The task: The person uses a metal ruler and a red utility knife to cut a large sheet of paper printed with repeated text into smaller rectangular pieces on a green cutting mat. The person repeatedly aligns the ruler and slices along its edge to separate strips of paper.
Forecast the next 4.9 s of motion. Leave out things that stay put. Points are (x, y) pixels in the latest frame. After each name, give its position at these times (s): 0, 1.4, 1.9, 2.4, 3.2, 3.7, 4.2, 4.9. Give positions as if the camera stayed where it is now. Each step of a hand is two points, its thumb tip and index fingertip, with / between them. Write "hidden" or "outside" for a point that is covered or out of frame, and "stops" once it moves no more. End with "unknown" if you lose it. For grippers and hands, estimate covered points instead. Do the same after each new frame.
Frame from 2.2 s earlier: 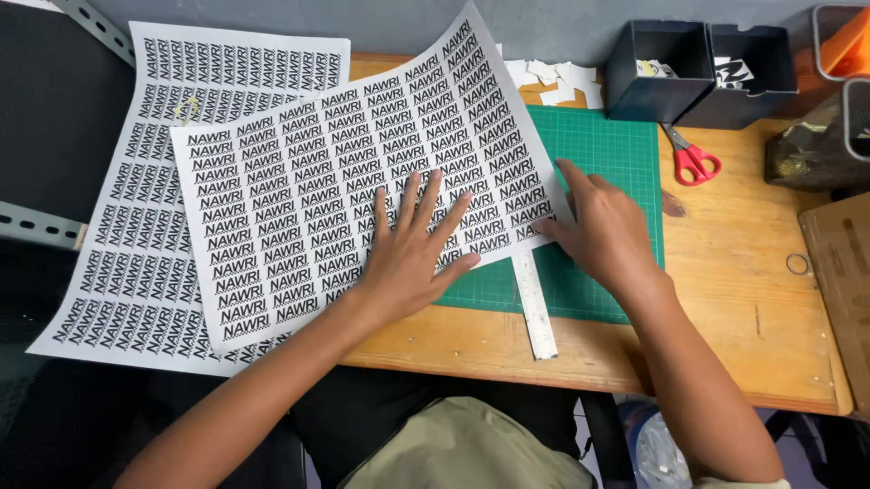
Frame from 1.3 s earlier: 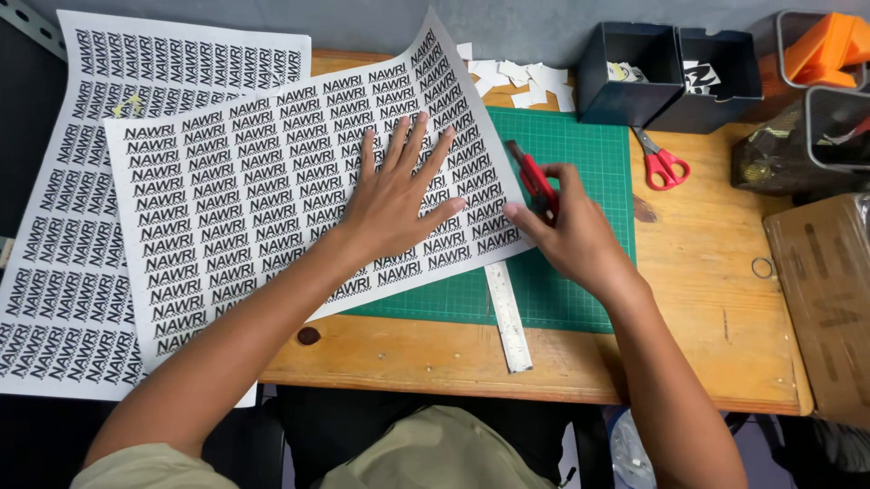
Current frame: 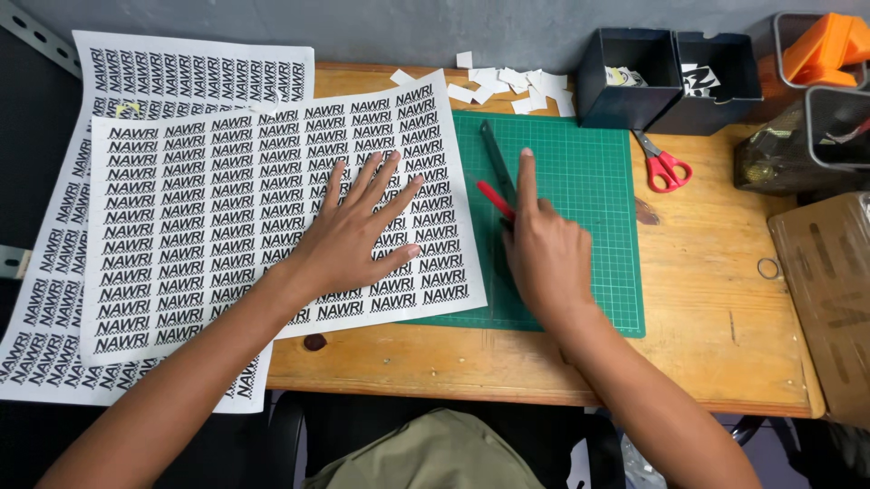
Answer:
large white sheet printed with NAWRI text: (285, 219) (396, 218) (397, 219) (390, 218) (393, 219) stops
red utility knife: (500, 205) (546, 155) (553, 145) (551, 138) (543, 151) (541, 152) (525, 156) (526, 157)
left hand: (420, 250)/(422, 180) (530, 208)/(507, 146) (518, 207)/(510, 140) (515, 197)/(508, 133) (515, 198)/(506, 137) (515, 199)/(505, 137) (511, 200)/(500, 141) (504, 201)/(501, 145)
right hand: (512, 234)/(531, 157) (536, 186)/(548, 154) (549, 173)/(561, 145) (554, 166)/(564, 150) (547, 171)/(554, 138) (547, 172)/(552, 142) (540, 181)/(535, 144) (538, 182)/(538, 144)

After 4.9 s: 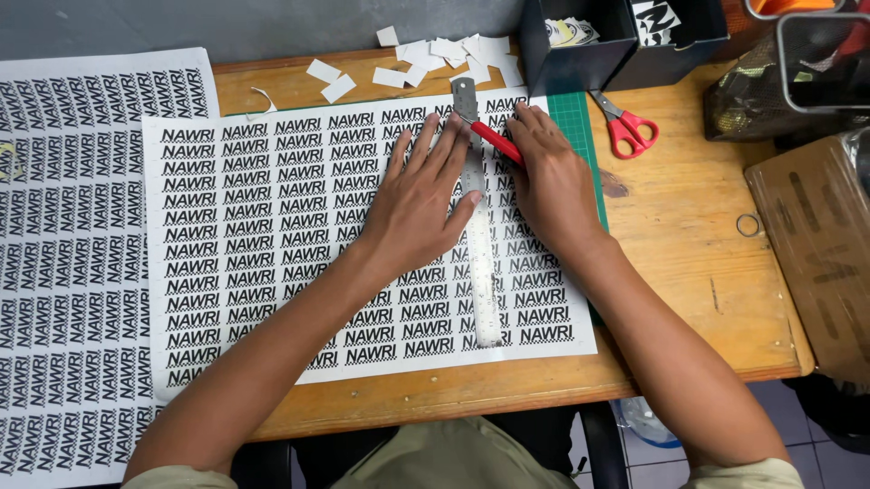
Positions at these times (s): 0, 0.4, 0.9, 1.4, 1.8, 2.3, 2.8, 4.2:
left hand: (477, 196)/(466, 134) (477, 196)/(465, 132) (482, 192)/(470, 126) (485, 194)/(469, 128) (483, 208)/(467, 135) (485, 226)/(466, 142) stops
right hand: (512, 167)/(506, 125) (510, 165)/(506, 124) (521, 160)/(511, 121) (530, 165)/(511, 121) (528, 168)/(510, 123) (530, 166)/(506, 124) (525, 164)/(507, 121) (529, 170)/(508, 123)

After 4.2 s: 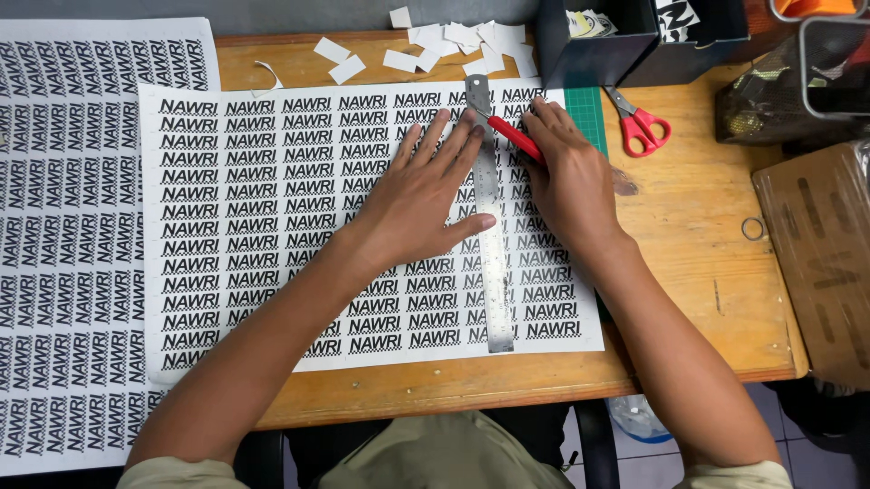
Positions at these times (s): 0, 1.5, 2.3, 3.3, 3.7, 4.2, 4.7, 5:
red utility knife: (514, 137) (575, 90) (571, 93) (533, 124) (531, 124) (530, 124) (544, 114) (557, 104)
left hand: (495, 218)/(481, 130) (502, 222)/(492, 124) (504, 226)/(493, 123) (513, 244)/(493, 124) stops
right hand: (542, 163)/(524, 113) (553, 113)/(537, 112) (550, 115)/(537, 115) (525, 144)/(540, 157) (527, 145)/(538, 155) (526, 146)/(539, 155) (540, 137)/(533, 139) (545, 124)/(529, 124)

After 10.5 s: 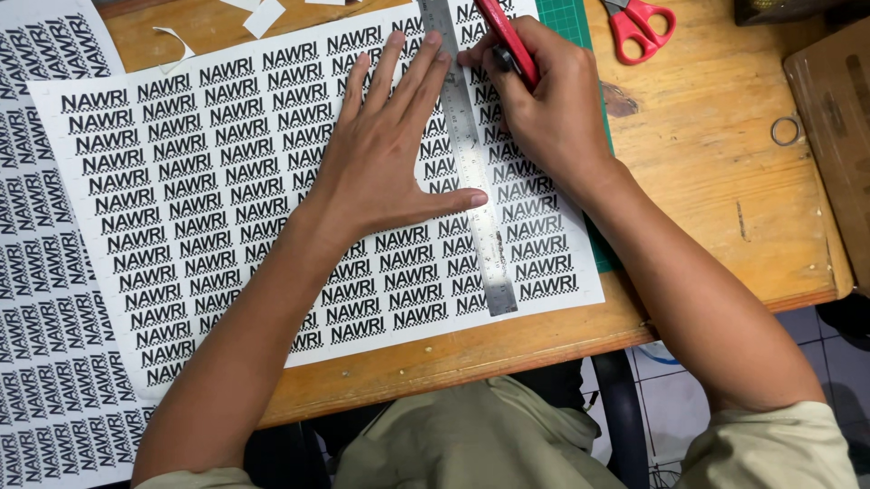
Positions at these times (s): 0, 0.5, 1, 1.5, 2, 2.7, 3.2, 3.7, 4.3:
red utility knife: (504, 34) (506, 33) (499, 25) (498, 28) (498, 22) (503, 22) outside (496, 57) (507, 198)
left hand: (493, 201)/(447, 50) (490, 201)/(446, 51) (488, 203)/(446, 63) (486, 200)/(454, 76) (481, 208)/(459, 66) (481, 200)/(453, 43) (482, 204)/(456, 55) (480, 201)/(457, 63) (480, 210)/(455, 66)
right hand: (491, 59)/(478, 52) (491, 58)/(479, 50) (491, 62)/(476, 53) (490, 66)/(477, 63) (503, 70)/(485, 60) (499, 65)/(481, 56) (519, 26)/(509, 32) (523, 101)/(525, 88) (512, 258)/(541, 209)

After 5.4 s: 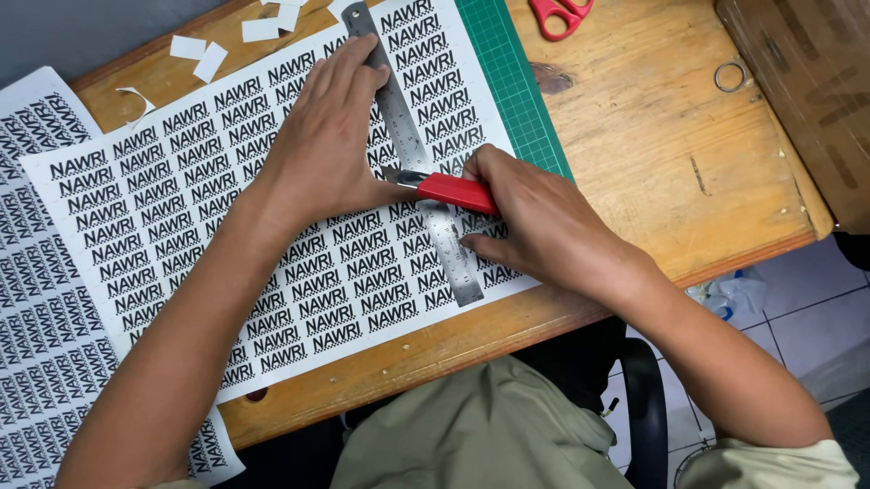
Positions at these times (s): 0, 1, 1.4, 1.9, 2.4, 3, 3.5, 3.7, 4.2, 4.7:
red utility knife: (451, 190) (382, 44) (370, 31) (363, 40) (358, 40) (372, 40) (369, 39) (369, 39) (361, 45) (357, 40)
left hand: (435, 204)/(384, 74) (416, 178)/(372, 82) (414, 177)/(370, 71) (408, 175)/(368, 75) (407, 172)/(365, 73) (410, 172)/(368, 81) (406, 170)/(366, 82) (408, 170)/(368, 84) (408, 173)/(364, 76) (400, 169)/(364, 78)
right hand: (471, 246)/(481, 194) (395, 80)/(385, 13) (380, 66)/(372, 6) (390, 88)/(365, 13) (384, 94)/(358, 13) (385, 74)/(363, 14) (386, 75)/(364, 11) (383, 77)/(364, 13) (382, 78)/(359, 15) (382, 92)/(361, 17)

